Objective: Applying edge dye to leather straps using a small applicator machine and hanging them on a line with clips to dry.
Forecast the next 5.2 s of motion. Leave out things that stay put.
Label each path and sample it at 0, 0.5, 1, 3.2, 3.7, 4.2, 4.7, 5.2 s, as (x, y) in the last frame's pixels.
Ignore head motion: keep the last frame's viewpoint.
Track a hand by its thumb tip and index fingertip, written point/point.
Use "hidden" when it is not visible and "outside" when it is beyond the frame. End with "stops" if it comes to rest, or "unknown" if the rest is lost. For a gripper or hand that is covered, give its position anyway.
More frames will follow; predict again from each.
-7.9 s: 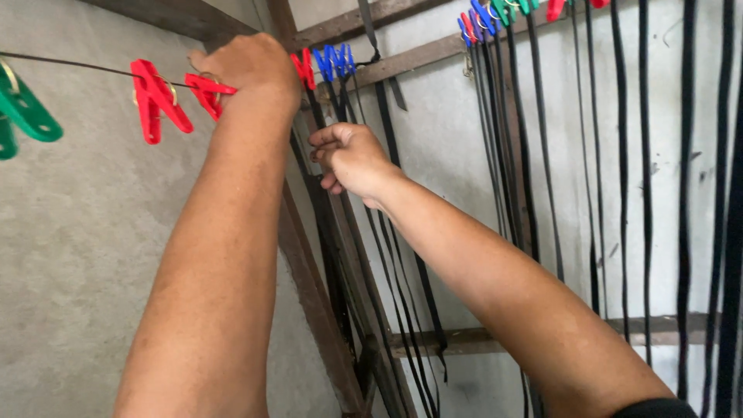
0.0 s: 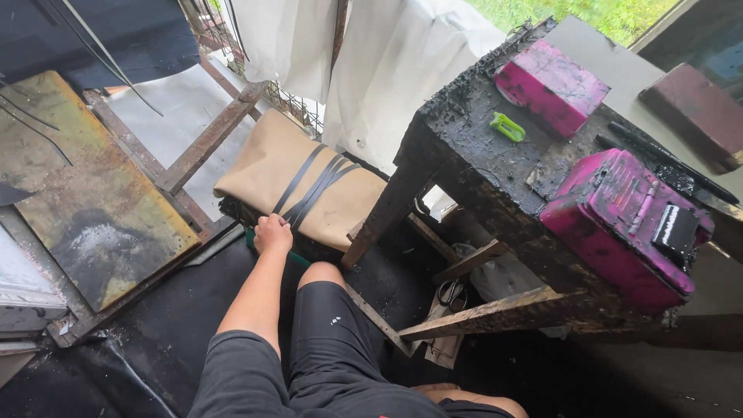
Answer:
black leather strap: (309, 197) (313, 196) (299, 218) (398, 354) outside (564, 389) (572, 382) (566, 370)
left hand: (287, 225)/(282, 226) (300, 228)/(289, 225) (288, 225)/(296, 235) (184, 257)/(137, 262) outside (499, 391)/(501, 379) (532, 400)/(532, 379) (487, 356)/(491, 340)

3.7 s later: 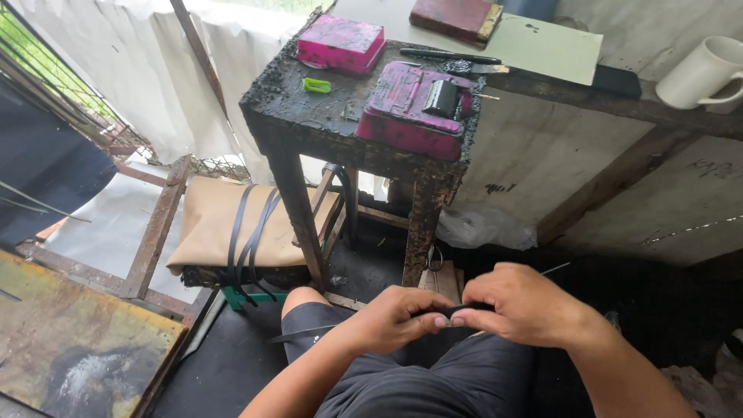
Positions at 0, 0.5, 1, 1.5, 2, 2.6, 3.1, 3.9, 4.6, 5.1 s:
black leather strap: (447, 311) (460, 251) (459, 241) (440, 231) (396, 200) (292, 135) (186, 12) (168, 1) (204, 45) (296, 74)
left hand: (446, 321)/(456, 314) (408, 274)/(417, 269) (426, 264)/(431, 254) (383, 251)/(389, 241) (282, 235)/(283, 215) (164, 118)/(143, 95) outside outside (139, 41)/(145, 38) (304, 28)/outside
right hand: (455, 321)/(473, 317) (546, 238)/(543, 208) (525, 231)/(520, 197) (560, 211)/(569, 194) (717, 133)/outside (604, 148)/(592, 144) (507, 86)/(512, 80) (444, 86)/(459, 57) (446, 83)/(445, 57) (445, 78)/(430, 51)

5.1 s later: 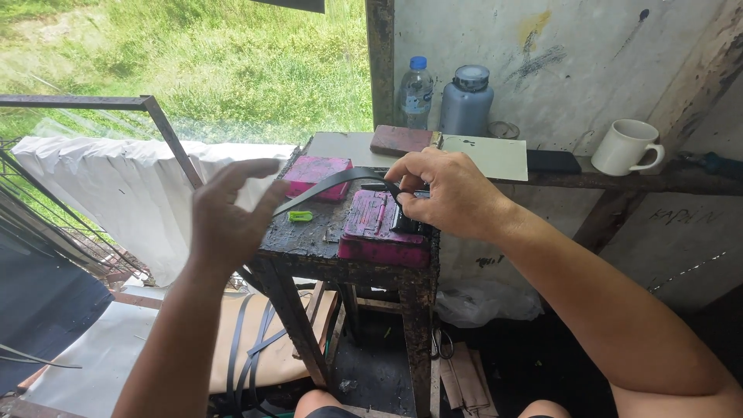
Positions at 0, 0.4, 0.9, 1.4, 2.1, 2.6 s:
black leather strap: (282, 208) (243, 234) (293, 287) (282, 296) (291, 280) (290, 276)
left hand: (285, 181)/(278, 160) (364, 183)/(372, 175) (371, 198)/(375, 193) (370, 207)/(377, 202) (383, 204)/(388, 200) (378, 206)/(383, 201)
right hand: (404, 198)/(388, 180) (404, 196)/(386, 184) (406, 205)/(393, 200) (410, 206)/(396, 207) (431, 207)/(414, 206) (459, 209)/(443, 208)

